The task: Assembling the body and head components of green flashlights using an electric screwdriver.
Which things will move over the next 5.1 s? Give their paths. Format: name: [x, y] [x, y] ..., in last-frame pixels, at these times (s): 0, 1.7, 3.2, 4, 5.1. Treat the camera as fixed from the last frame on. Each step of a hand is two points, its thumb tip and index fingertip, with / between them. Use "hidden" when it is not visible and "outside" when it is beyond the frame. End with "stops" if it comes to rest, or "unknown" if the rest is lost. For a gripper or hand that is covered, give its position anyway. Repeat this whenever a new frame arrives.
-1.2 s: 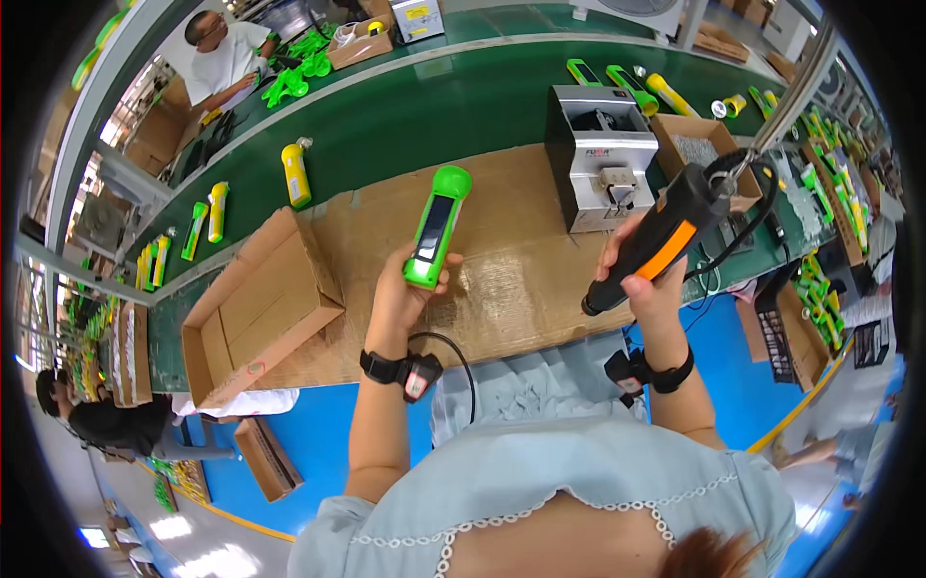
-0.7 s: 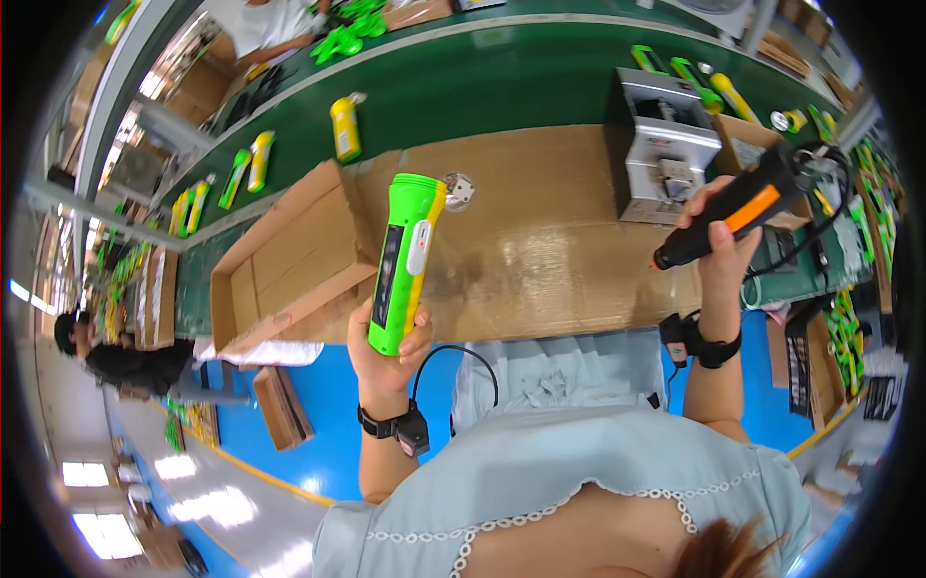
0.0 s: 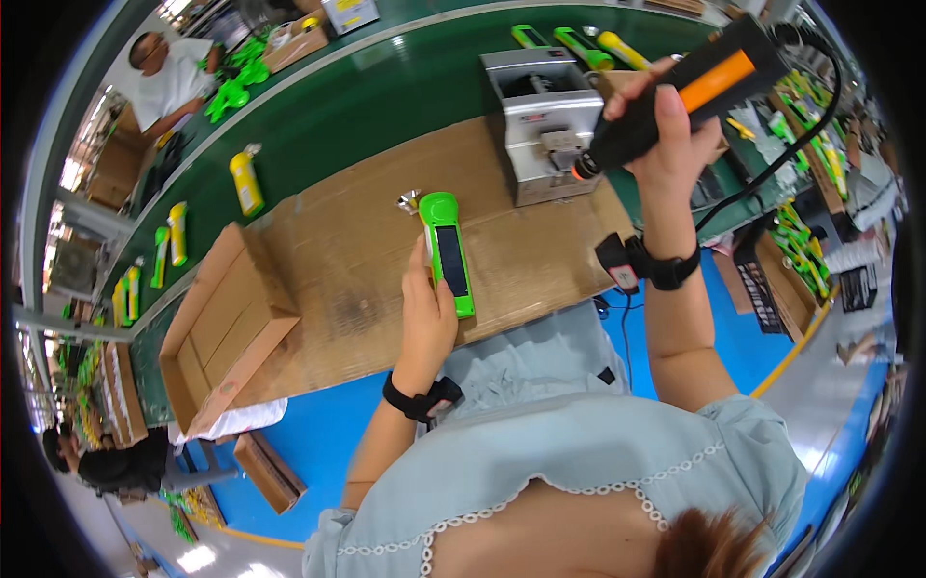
black and orange electric screwdriver: [683, 98] [629, 179] [648, 117] [620, 146] [619, 145]
green and yellow flashlight: [449, 256] [491, 264] [489, 267] [493, 272] [487, 267]
left hand: [438, 284]/[424, 252] [490, 292]/[480, 251] [493, 292]/[478, 257] [500, 293]/[486, 254] [496, 285]/[489, 248]
right hand: [653, 91]/[646, 65] [597, 209]/[594, 167] [609, 115]/[609, 107] [583, 155]/[583, 143] [589, 160]/[586, 133]

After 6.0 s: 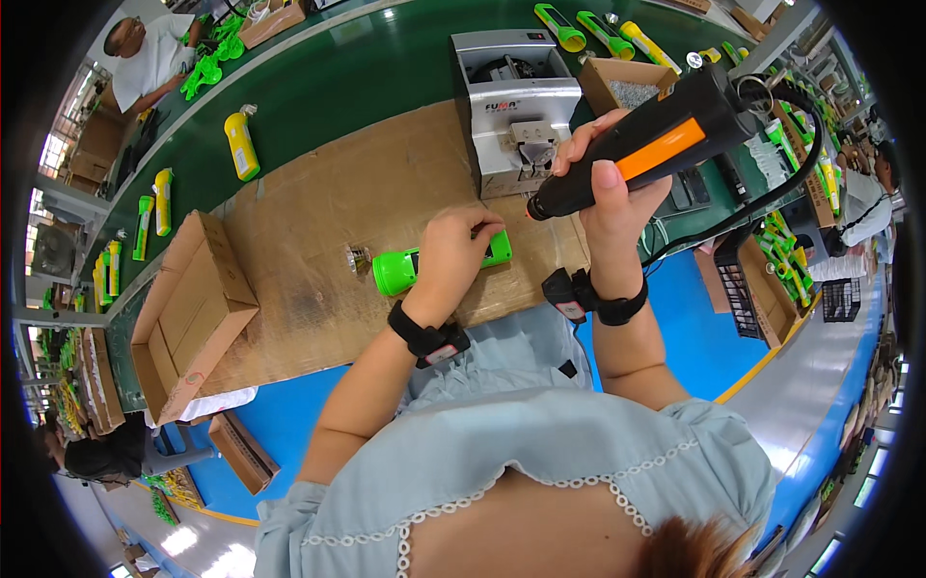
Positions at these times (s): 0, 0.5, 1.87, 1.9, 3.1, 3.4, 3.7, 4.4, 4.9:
black and orange electric screwdriver: [644, 144] [634, 159] [595, 133] [592, 132] [558, 152] [620, 152] [644, 49] [605, 52] [619, 62]
green and yellow flashlight: [441, 262] [444, 260] [443, 259] [442, 259] [457, 254] [463, 252] [448, 251] [440, 261] [437, 260]
left hand: [494, 229]/[496, 222] [500, 227]/[499, 222] [492, 228]/[493, 220] [491, 228]/[492, 220] [500, 228]/[501, 224] [506, 228]/[505, 225] [515, 256]/[499, 222] [494, 247]/[490, 218] [422, 287]/[405, 249]
right hand: [591, 166]/[596, 120] [591, 177]/[599, 132] [533, 163]/[544, 123] [529, 163]/[541, 123] [529, 166]/[535, 137] [613, 159]/[603, 110] [613, 27]/[609, 23] [565, 35]/[571, 45] [586, 40]/[587, 41]

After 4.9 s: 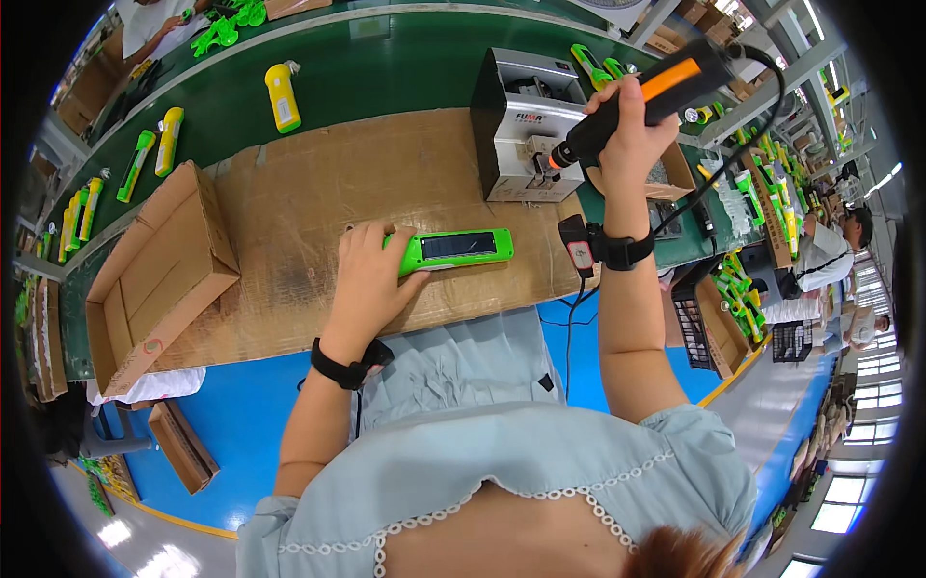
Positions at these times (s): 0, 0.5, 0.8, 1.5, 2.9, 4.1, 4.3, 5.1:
black and orange electric screwdriver: [644, 101] [621, 157] [576, 184] [553, 169] [594, 150] [519, 128] [550, 129] [579, 175]
green and yellow flashlight: [441, 250] [470, 250] [464, 250] [462, 249] [478, 251] [468, 247] [475, 250] [439, 70]
left hand: [421, 275]/[413, 234] [462, 270]/[456, 232] [460, 268]/[458, 230] [457, 267]/[457, 232] [445, 278]/[451, 234] [451, 268]/[450, 225] [449, 268]/[449, 228] [393, 87]/[364, 83]
right hand: [625, 78]/[621, 79] [619, 138]/[602, 127] [562, 187]/[550, 152] [511, 183]/[506, 156] [572, 159]/[555, 128] [472, 151]/[468, 133] [528, 149]/[515, 101] [522, 202]/[550, 156]

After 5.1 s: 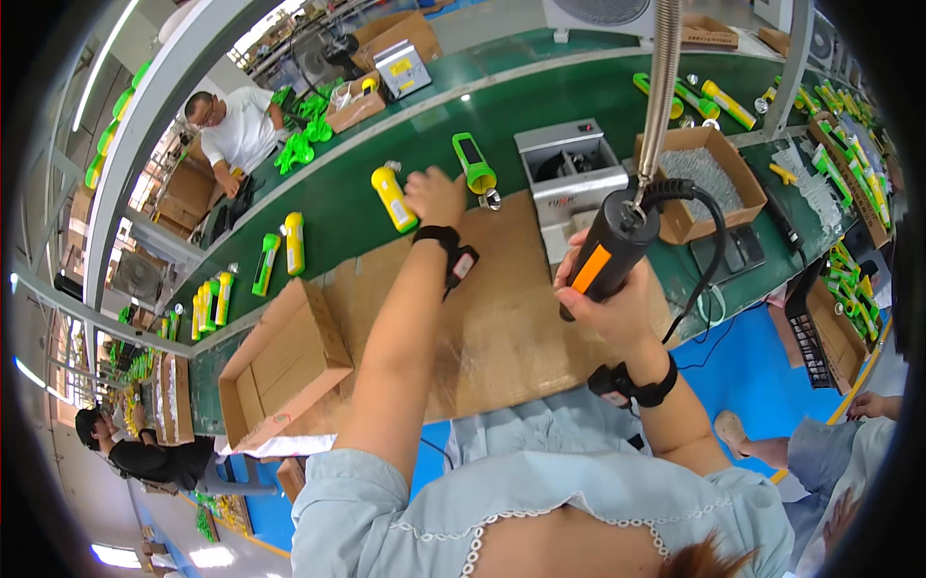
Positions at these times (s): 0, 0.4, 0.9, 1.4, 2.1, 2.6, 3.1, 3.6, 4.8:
black and orange electric screwdriver: [606, 253] [703, 201] [633, 150] [641, 158] [642, 296] [638, 303] [626, 282] [623, 301] [615, 292]
green and yellow flashlight: [394, 198] [418, 232] [432, 340] [508, 354] [516, 346] [516, 343] [512, 338] [516, 346] [520, 348]
left hand: [455, 183]/[428, 185] [426, 256]/[423, 237] [430, 374]/[435, 358] [557, 364]/[546, 328] [566, 351]/[554, 321] [568, 348]/[552, 318] [567, 337]/[555, 308] [571, 352]/[558, 321] [580, 350]/[569, 321]
right hand: [553, 297]/[576, 242] [647, 215]/[667, 178] [595, 157]/[607, 143] [611, 148]/[619, 137] [621, 319]/[624, 267] [623, 332]/[628, 262] [612, 311]/[616, 241] [603, 338]/[611, 272] [580, 330]/[598, 275]

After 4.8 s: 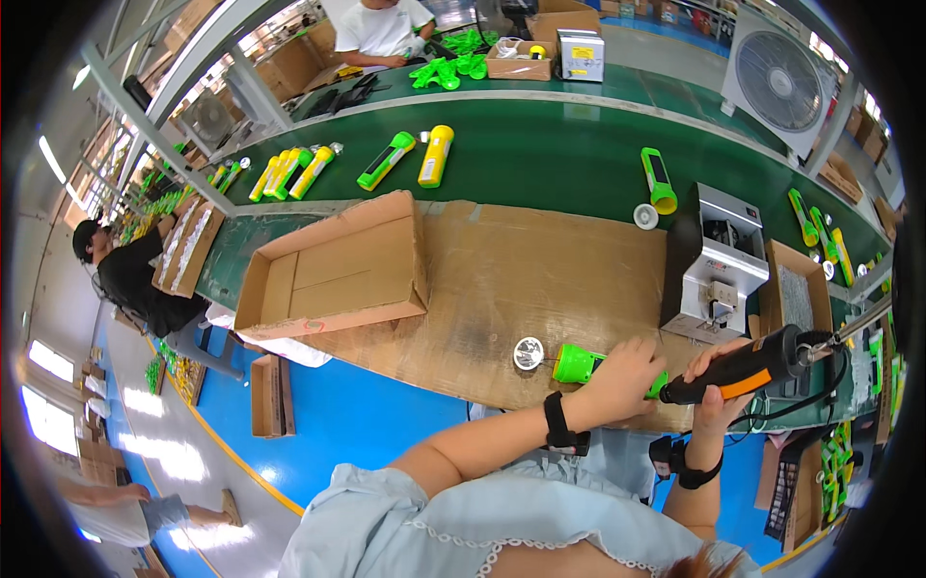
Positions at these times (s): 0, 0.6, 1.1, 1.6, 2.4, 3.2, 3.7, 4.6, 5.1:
black and orange electric screwdriver: [738, 368] [744, 380] [808, 261] [793, 303] [744, 310] [819, 272] [797, 293] [721, 351] [709, 350]
left hand: [652, 400]/[659, 370] [655, 403]/[663, 373] [649, 392]/[656, 367] [647, 393]/[655, 368] [648, 391]/[653, 365] [650, 394]/[656, 368] [600, 391]/[614, 348] [620, 389]/[623, 358] [619, 390]/[622, 351]
right hand: [702, 387]/[726, 346] [734, 395]/[748, 345] [789, 239]/[796, 241] [775, 288]/[775, 275] [716, 308]/[719, 298] [803, 250]/[809, 247] [787, 276]/[783, 264] [681, 362]/[700, 322] [660, 360]/[679, 330]

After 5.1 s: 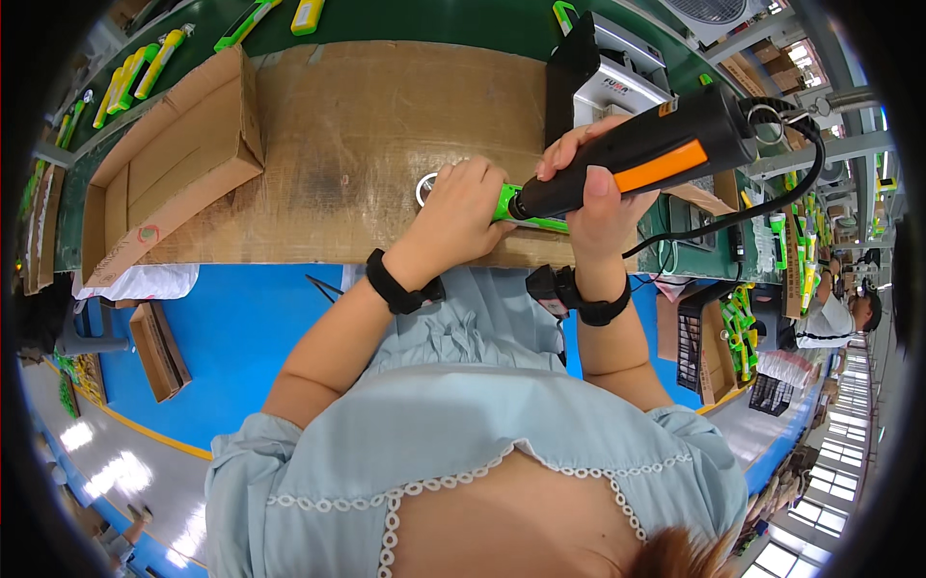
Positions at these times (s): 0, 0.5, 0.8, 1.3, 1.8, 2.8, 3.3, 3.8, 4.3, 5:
black and orange electric screwdriver: [637, 155] [737, 173] [739, 115] [723, 130] [665, 126] [622, 103] [612, 108] [727, 189] [661, 208] [644, 197]
green and yellow flashlight: [512, 205] [523, 208] [524, 211] [523, 213] [525, 213] [519, 211] [512, 207] [461, 214] [471, 71] [506, 27]
left hand: [507, 227]/[505, 180] [502, 228]/[502, 184] [494, 228]/[502, 185] [484, 230]/[498, 184] [487, 229]/[502, 180] [488, 228]/[504, 182] [488, 225]/[500, 179] [425, 239]/[425, 197] [453, 94]/[440, 68] [504, 49]/[480, 25]
right hand: [574, 164]/[591, 133] [759, 179]/[736, 129] [732, 83]/[742, 91] [718, 102]/[715, 104] [646, 115]/[638, 94] [574, 104]/[577, 90] [555, 113]/[572, 92] [720, 226]/[688, 155] [622, 220]/[640, 180] [597, 213]/[614, 171]

